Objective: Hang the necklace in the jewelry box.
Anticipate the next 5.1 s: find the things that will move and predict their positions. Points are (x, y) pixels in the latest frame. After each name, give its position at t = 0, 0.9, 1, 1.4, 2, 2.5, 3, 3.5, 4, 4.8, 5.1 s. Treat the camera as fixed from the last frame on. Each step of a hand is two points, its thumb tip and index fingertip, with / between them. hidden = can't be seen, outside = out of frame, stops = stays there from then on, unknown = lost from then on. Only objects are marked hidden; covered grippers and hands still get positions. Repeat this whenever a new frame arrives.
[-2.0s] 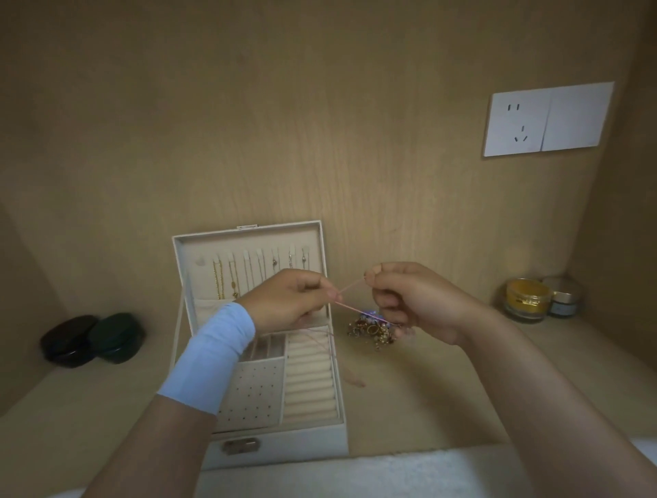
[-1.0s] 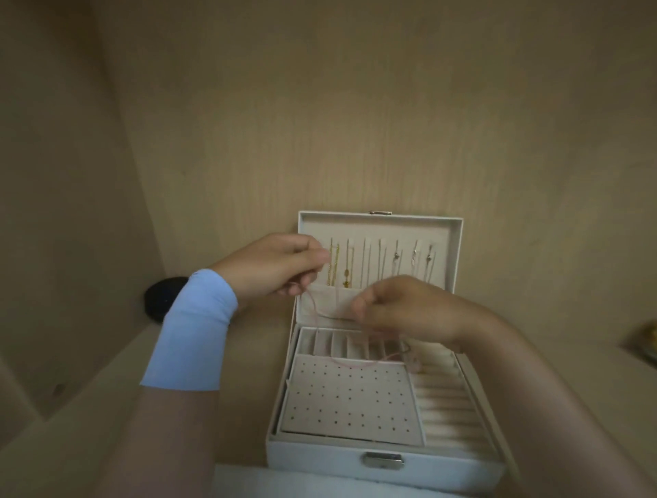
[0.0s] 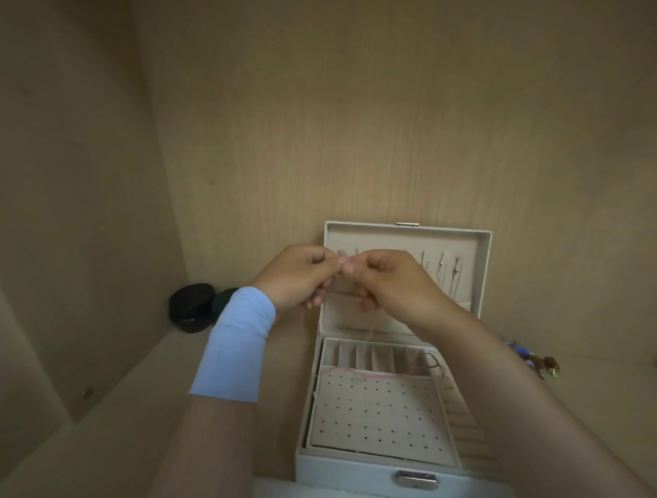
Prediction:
pink cord necklace: (364, 344) (342, 327) (341, 326) (358, 313) (357, 318) (357, 311) (372, 319) (382, 295) (362, 300) (361, 305) (360, 282)
left hand: (347, 259)/(345, 279) (331, 267)/(325, 290) (341, 278)/(338, 294) (363, 296)/(370, 298) (353, 319)/(360, 324) (332, 320)/(375, 305) (353, 324)/(352, 329) (356, 304)/(358, 312) (351, 322)/(350, 330) (354, 312)/(358, 304) (346, 316)/(356, 315)
right hand: (343, 264)/(338, 273) (349, 274)/(348, 282) (348, 289)/(345, 302) (353, 320)/(347, 324) (354, 331)/(347, 343) (356, 348)/(354, 362) (457, 318)/(462, 342) (407, 296)/(415, 316) (388, 291)/(378, 296) (369, 306)/(367, 323) (381, 263)/(380, 279)

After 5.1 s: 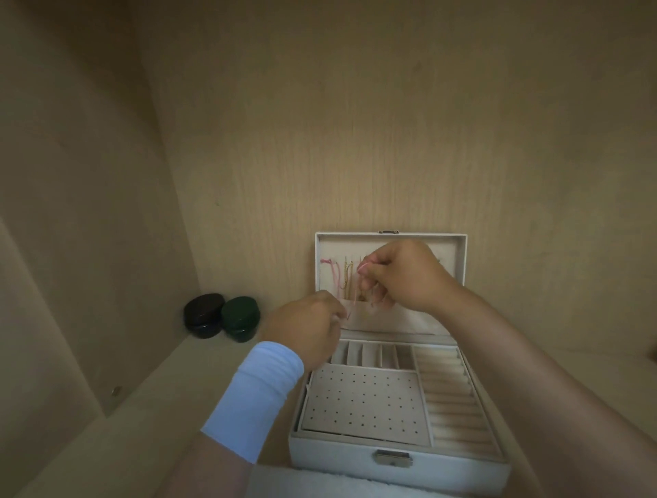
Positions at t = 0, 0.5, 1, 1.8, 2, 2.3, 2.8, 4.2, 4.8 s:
pink cord necklace: (347, 285) (344, 278) (334, 283) (333, 282) (332, 280) (332, 282) (333, 288) (329, 279) (329, 280)
left hand: (336, 317)/(346, 316) (317, 309)/(330, 294) (340, 307)/(335, 307) (331, 309)/(336, 303) (332, 303)/(342, 298) (326, 303)/(342, 290) (322, 321)/(332, 303) (327, 305)/(337, 290) (335, 337)/(319, 287)
right hand: (364, 268)/(363, 282) (356, 254)/(349, 264) (339, 286)/(336, 293) (345, 311)/(344, 319) (354, 291)/(341, 293) (343, 308)/(333, 307) (353, 289)/(349, 295) (348, 311)/(337, 309) (373, 318)/(360, 311)

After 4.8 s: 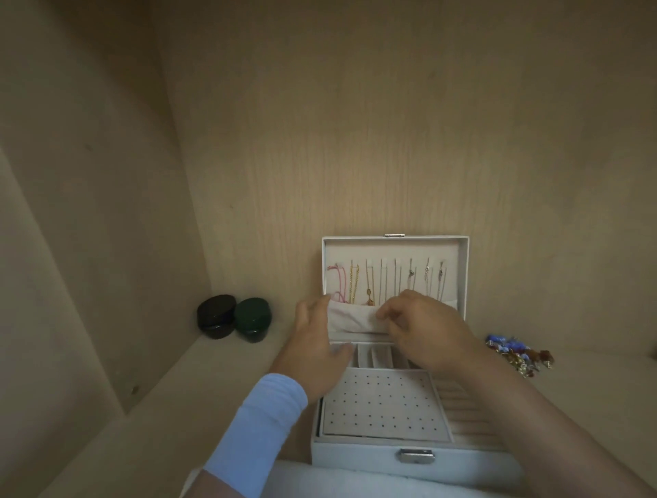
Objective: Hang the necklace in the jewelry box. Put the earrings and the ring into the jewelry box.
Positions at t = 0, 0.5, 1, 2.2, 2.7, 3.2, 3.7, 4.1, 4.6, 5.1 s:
blue flower earring: (496, 341) (496, 341) (496, 341) (496, 341) (496, 341) (545, 385) (534, 361) (503, 348) (444, 321) (413, 362)
blue flower earring: (513, 345) (513, 345) (513, 345) (513, 345) (513, 345) (513, 345) (574, 420) (560, 382) (515, 346) (439, 334)
left hand: (351, 337)/(334, 289) (369, 338)/(344, 282) (507, 337)/(512, 334) (504, 353)/(509, 341) (539, 377)/(541, 369) (557, 381)/(555, 375) (547, 352)/(558, 362) (521, 332)/(531, 342) (457, 319)/(461, 318) (429, 348)/(428, 342)
right hand: (388, 318)/(374, 312) (410, 365)/(399, 332) (541, 354)/(523, 342) (586, 376)/(554, 369) (574, 398)/(567, 399) (587, 384)/(585, 386) (590, 406)/(580, 405) (584, 360)/(583, 367) (541, 351)/(522, 331) (447, 329)/(443, 321)

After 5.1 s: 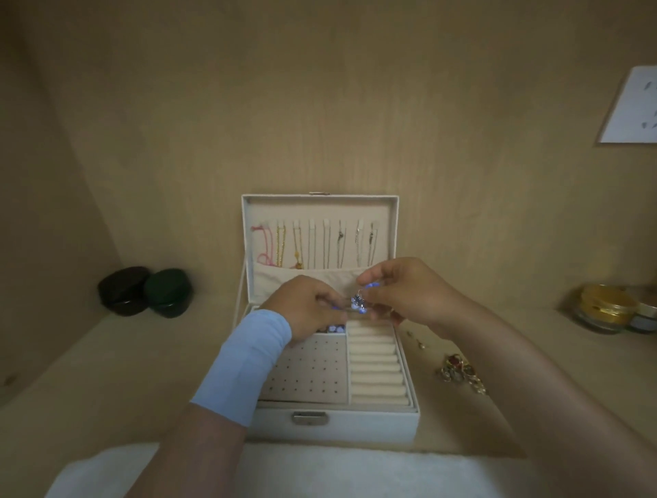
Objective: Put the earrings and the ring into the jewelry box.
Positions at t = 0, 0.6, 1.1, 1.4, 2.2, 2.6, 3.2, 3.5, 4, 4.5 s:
blue flower earring: (362, 298) (333, 313) (339, 315) (340, 321) (335, 318) (337, 317) stops
gold ring with red stone: hidden hidden hidden hidden hidden hidden (480, 362) (482, 342) (441, 325) hidden
left hand: (347, 313)/(347, 307) (318, 308)/(324, 306) (329, 324)/(333, 320) (332, 319)/(337, 311) (332, 314)/(338, 313) (390, 303)/(400, 297) (411, 334)/(416, 332) (433, 337)/(439, 339) (451, 337)/(459, 324) (424, 322)/(430, 319)
right hand: (364, 293)/(361, 285) (335, 313)/(327, 306) (338, 307)/(337, 282) (342, 311)/(337, 305) (339, 313)/(339, 322) (455, 317)/(445, 315) (481, 366)/(484, 362) (484, 348)/(478, 336) (464, 330)/(464, 333) (467, 360)/(470, 366)

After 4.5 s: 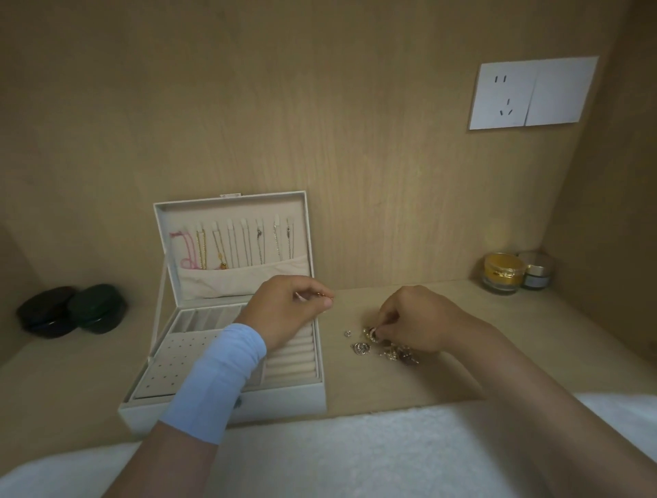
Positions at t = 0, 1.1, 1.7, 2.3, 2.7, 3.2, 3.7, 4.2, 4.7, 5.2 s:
gold ring with red stone: hidden (290, 333) (285, 336) (277, 337) (281, 334) (286, 338) hidden hidden hidden hidden
gold ring: (372, 335) hidden hidden hidden hidden hidden (288, 316) (287, 325) hidden hidden
left hand: (331, 302)/(336, 298) (288, 333)/(292, 329) (283, 338)/(287, 332) (274, 337)/(276, 335) (279, 336)/(283, 332) (285, 336)/(287, 332) (286, 310)/(284, 306) (285, 323)/(290, 323) (315, 309)/(316, 310) (350, 321)/(355, 319)
right hand: (378, 332)/(381, 337) (300, 311)/(300, 311) (284, 330)/(282, 326) (281, 354)/(274, 353) (283, 339)/(277, 334) (286, 343)/(283, 338) (289, 309)/(284, 308) (296, 318)/(287, 325) (359, 317)/(354, 317) (360, 337)/(351, 335)

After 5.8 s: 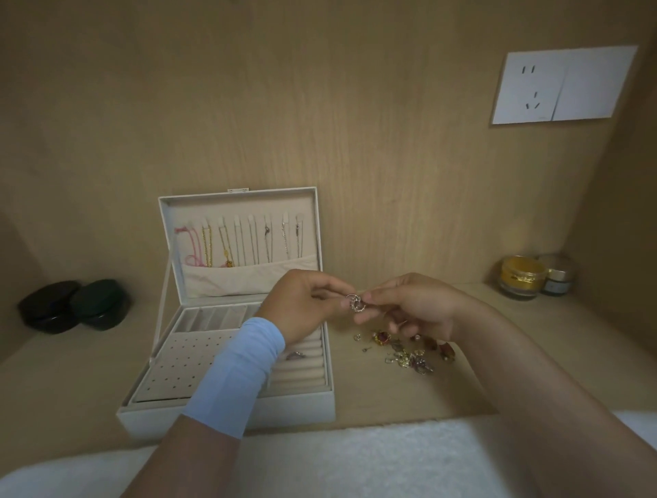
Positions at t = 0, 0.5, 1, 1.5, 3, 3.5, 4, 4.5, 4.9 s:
ornate silver ring: (356, 303) (344, 297) (329, 303) (351, 299) (330, 304) (318, 301) (296, 286) (293, 309) hidden
thin silver ring: (359, 306) (347, 304) (331, 307) (354, 303) (337, 307) (344, 334) (349, 360) stops
left hand: (350, 305)/(356, 294) (340, 288)/(340, 289) (323, 296)/(325, 295) (346, 291)/(350, 290) (331, 295)/(333, 298) (315, 292)/(319, 296) (297, 282)/(292, 283) (293, 310)/(292, 304) (297, 305)/(302, 310)
right hand: (361, 299)/(354, 308) (348, 304)/(347, 314) (335, 311)/(325, 303) (359, 313)/(349, 296) (344, 301)/(341, 308) (360, 363)/(352, 355) (294, 286)/(300, 282) (294, 311)/(293, 309) (349, 332)/(341, 330)

